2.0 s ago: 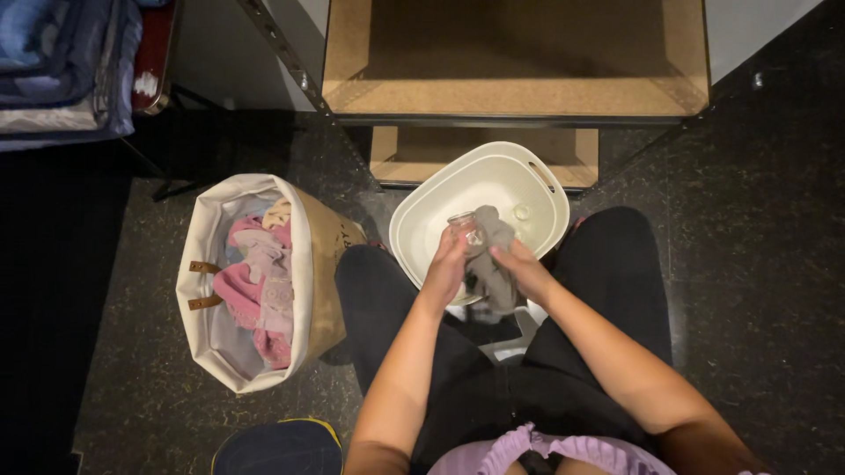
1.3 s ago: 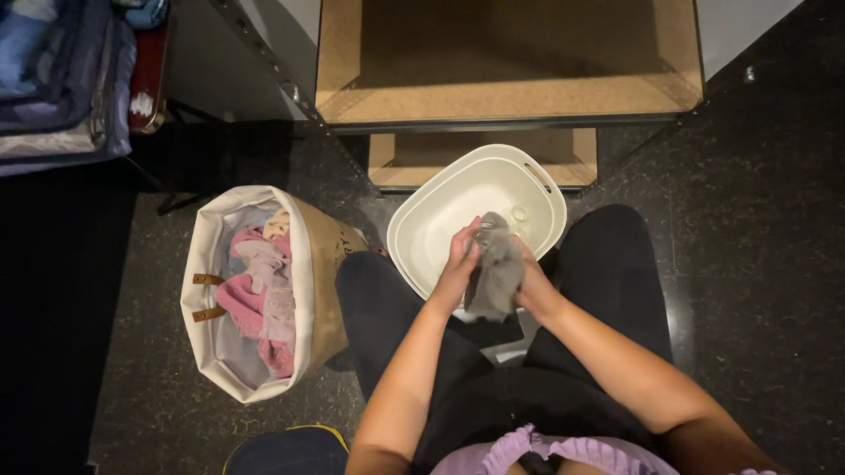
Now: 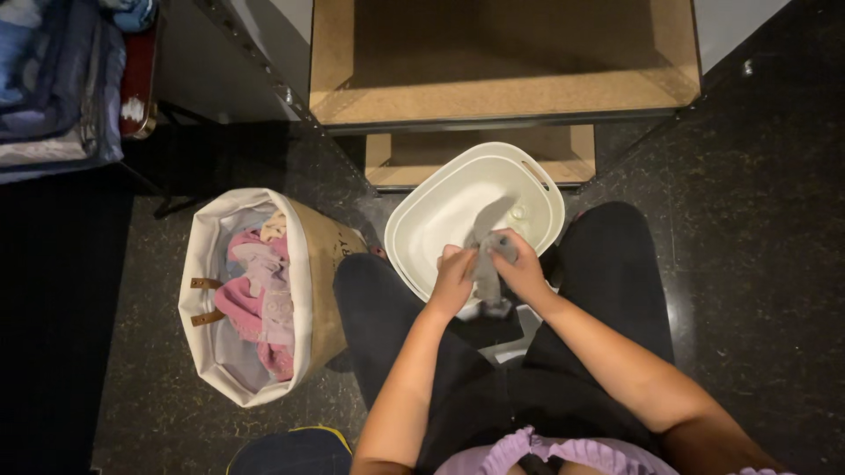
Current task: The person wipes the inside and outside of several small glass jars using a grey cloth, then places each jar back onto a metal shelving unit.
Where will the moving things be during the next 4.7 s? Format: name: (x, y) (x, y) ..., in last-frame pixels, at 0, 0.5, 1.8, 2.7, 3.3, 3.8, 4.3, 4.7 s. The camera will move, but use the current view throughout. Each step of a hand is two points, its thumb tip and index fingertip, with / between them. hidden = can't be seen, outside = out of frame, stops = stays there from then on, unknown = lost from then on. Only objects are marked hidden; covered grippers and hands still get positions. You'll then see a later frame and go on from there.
grey cloth: (491, 257) (494, 260) (479, 274) (513, 294) (478, 289) (461, 298) stops
small glass jar: (475, 253) (477, 253) (463, 240) (445, 228) (451, 227) (457, 247) (473, 248) outside
left hand: (470, 268)/(478, 264) (471, 268)/(486, 258) (457, 251)/(472, 245) (418, 228)/(437, 235) (425, 226)/(443, 233) (451, 228)/(462, 237) (461, 223)/(476, 234) (454, 227)/(466, 221)
right hand: (486, 248)/(489, 233) (486, 253)/(492, 229) (488, 251)/(487, 232) (511, 274)/(506, 264) (479, 278)/(481, 255) (463, 273)/(446, 259) (468, 260)/(450, 247) outside

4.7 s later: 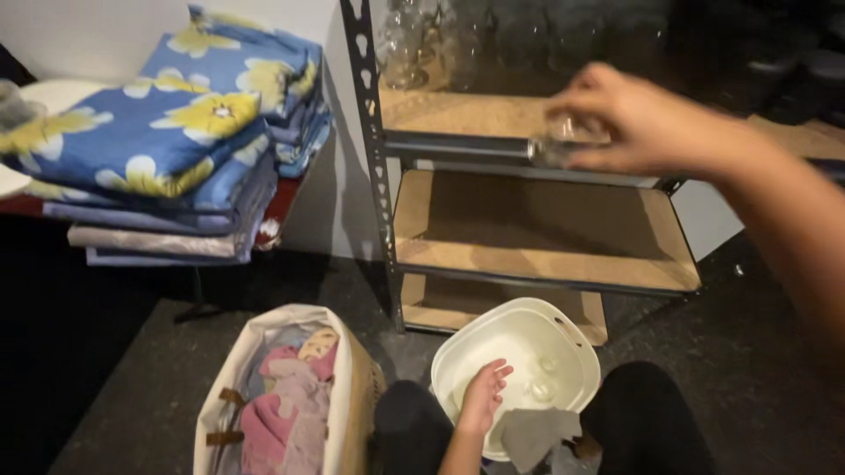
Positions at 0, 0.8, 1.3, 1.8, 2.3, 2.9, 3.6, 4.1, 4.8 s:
grey cloth: (537, 434) (537, 434) (537, 434) (537, 434) (537, 434) (527, 437) (606, 351) (643, 314) (616, 321)
small glass jar: (565, 140) (534, 70) (529, 65) (528, 63) (524, 67) hidden hidden hidden hidden
small glass jar: (545, 367) (545, 367) (545, 367) (545, 367) (545, 367) (545, 367) (545, 367) (545, 367) (533, 343)
left hand: (495, 365)/(504, 361) (491, 361)/(497, 356) (493, 364)/(499, 357) (490, 364)/(497, 357) (489, 364)/(495, 357) (489, 373)/(487, 368) (490, 399)/(487, 393) (552, 394)/(523, 370) (525, 342)/(521, 347)
right hand: (574, 169)/(546, 120) (520, 80)/(549, 55) (519, 77)/(539, 53) (518, 78)/(538, 51) (517, 87)/(547, 79) (516, 411)/(511, 380) (625, 342)/(625, 340) (663, 320)/(667, 313) (639, 325)/(644, 317)

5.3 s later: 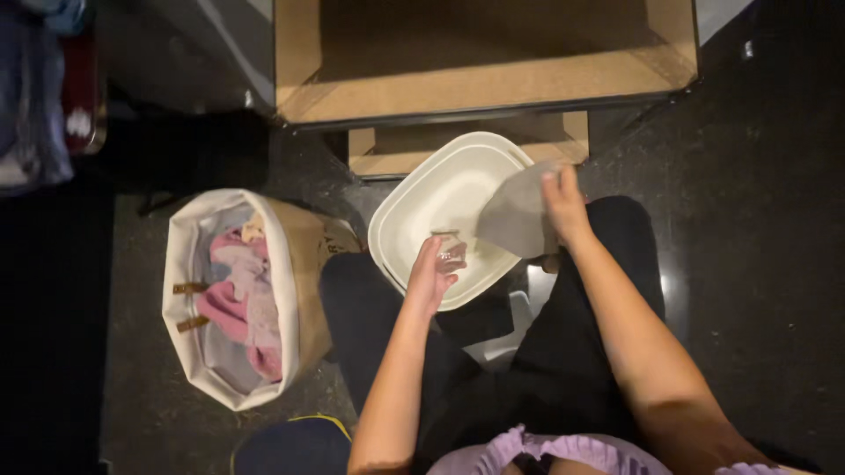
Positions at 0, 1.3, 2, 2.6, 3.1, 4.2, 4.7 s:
grey cloth: (520, 214) (479, 284) (475, 268) (473, 275) (484, 267) (491, 265) (505, 254)
small glass jar: (449, 251) (456, 261) (450, 255) (458, 272) (448, 269) (449, 266) (455, 255)
left hand: (437, 236)/(447, 238) (447, 237)/(456, 246) (440, 232)/(455, 237) (457, 251)/(462, 260) (446, 246)/(455, 257) (436, 244)/(452, 249) (446, 234)/(458, 241)
right hand: (546, 175)/(549, 171) (471, 257)/(474, 254) (483, 250)/(476, 245) (487, 292)/(465, 269) (485, 274)/(486, 264) (501, 254)/(501, 245) (536, 237)/(511, 233)

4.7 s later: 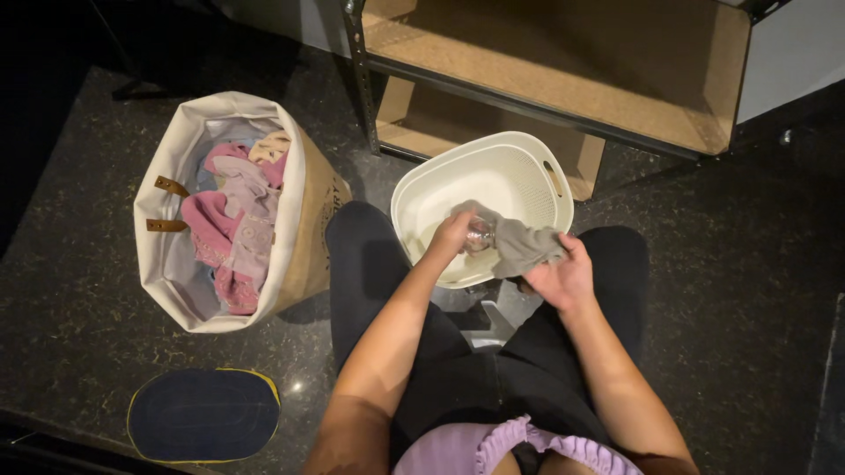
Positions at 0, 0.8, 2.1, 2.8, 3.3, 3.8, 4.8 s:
grey cloth: (523, 247) (494, 260) (502, 283) (506, 274) (506, 284) (493, 264) (488, 262)
left hand: (478, 210)/(480, 223) (482, 217)/(488, 223) (489, 220)/(500, 226) (510, 256)/(509, 236) (507, 247)/(507, 236) (495, 217)/(500, 225) (489, 210)/(491, 219)
right hand: (559, 238)/(536, 229) (497, 277)/(508, 266) (505, 274)/(500, 246) (515, 264)/(505, 246) (508, 272)/(501, 263) (489, 285)/(478, 253) (504, 256)/(506, 264)

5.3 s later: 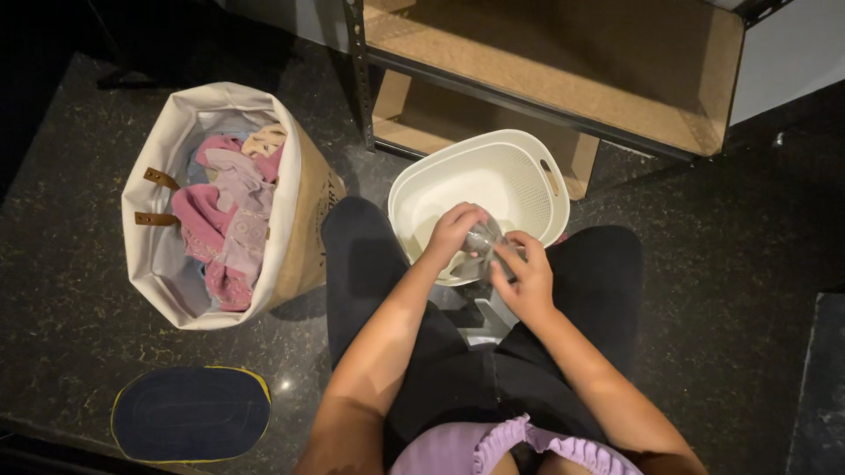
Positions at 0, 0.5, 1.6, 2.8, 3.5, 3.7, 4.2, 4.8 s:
grey cloth: (486, 256) (492, 247) (473, 258) (466, 277) (469, 276) (464, 290) (464, 280) (464, 281)
left hand: (489, 214)/(492, 220) (488, 207)/(495, 215) (477, 212)/(493, 223) (503, 236)/(494, 214) (503, 235)/(497, 212) (499, 256)/(500, 220) (502, 234)/(495, 216) (501, 235)/(486, 220)
right hand: (492, 261)/(494, 245) (490, 259)/(495, 237) (483, 271)/(485, 244) (491, 270)/(480, 252) (484, 263)/(486, 257) (494, 269)/(498, 271) (481, 269)/(478, 261) (475, 272)/(469, 256)

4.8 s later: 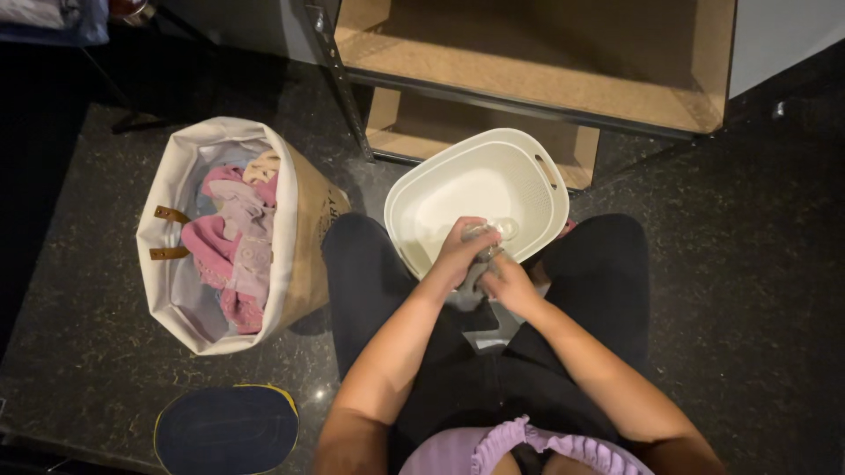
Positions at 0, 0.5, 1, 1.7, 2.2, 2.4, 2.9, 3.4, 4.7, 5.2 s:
grey cloth: (471, 284) (475, 278) (505, 240) (484, 264) (506, 232) (498, 241) (488, 259) (489, 275) (514, 237) (509, 247)
small glass jar: (479, 241) (472, 235) (468, 234) (486, 244) (485, 236) (468, 220) (473, 240) (485, 250) (502, 232) (507, 240)
left hand: (502, 234)/(487, 220) (481, 220)/(467, 209) (462, 205)/(463, 207) (478, 219)/(466, 215) (480, 223)/(488, 231) (456, 213)/(468, 222) (472, 224)/(482, 241) (494, 235)/(492, 244) (505, 244)/(500, 258) (509, 255)/(498, 272)
right hand: (481, 273)/(474, 257) (492, 257)/(490, 250) (521, 234)/(520, 220) (489, 224)/(488, 216) (499, 228)/(521, 214) (523, 234)/(520, 212) (482, 236)/(482, 223) (491, 238)/(471, 246) (499, 258)/(515, 226) (496, 263)/(513, 224)

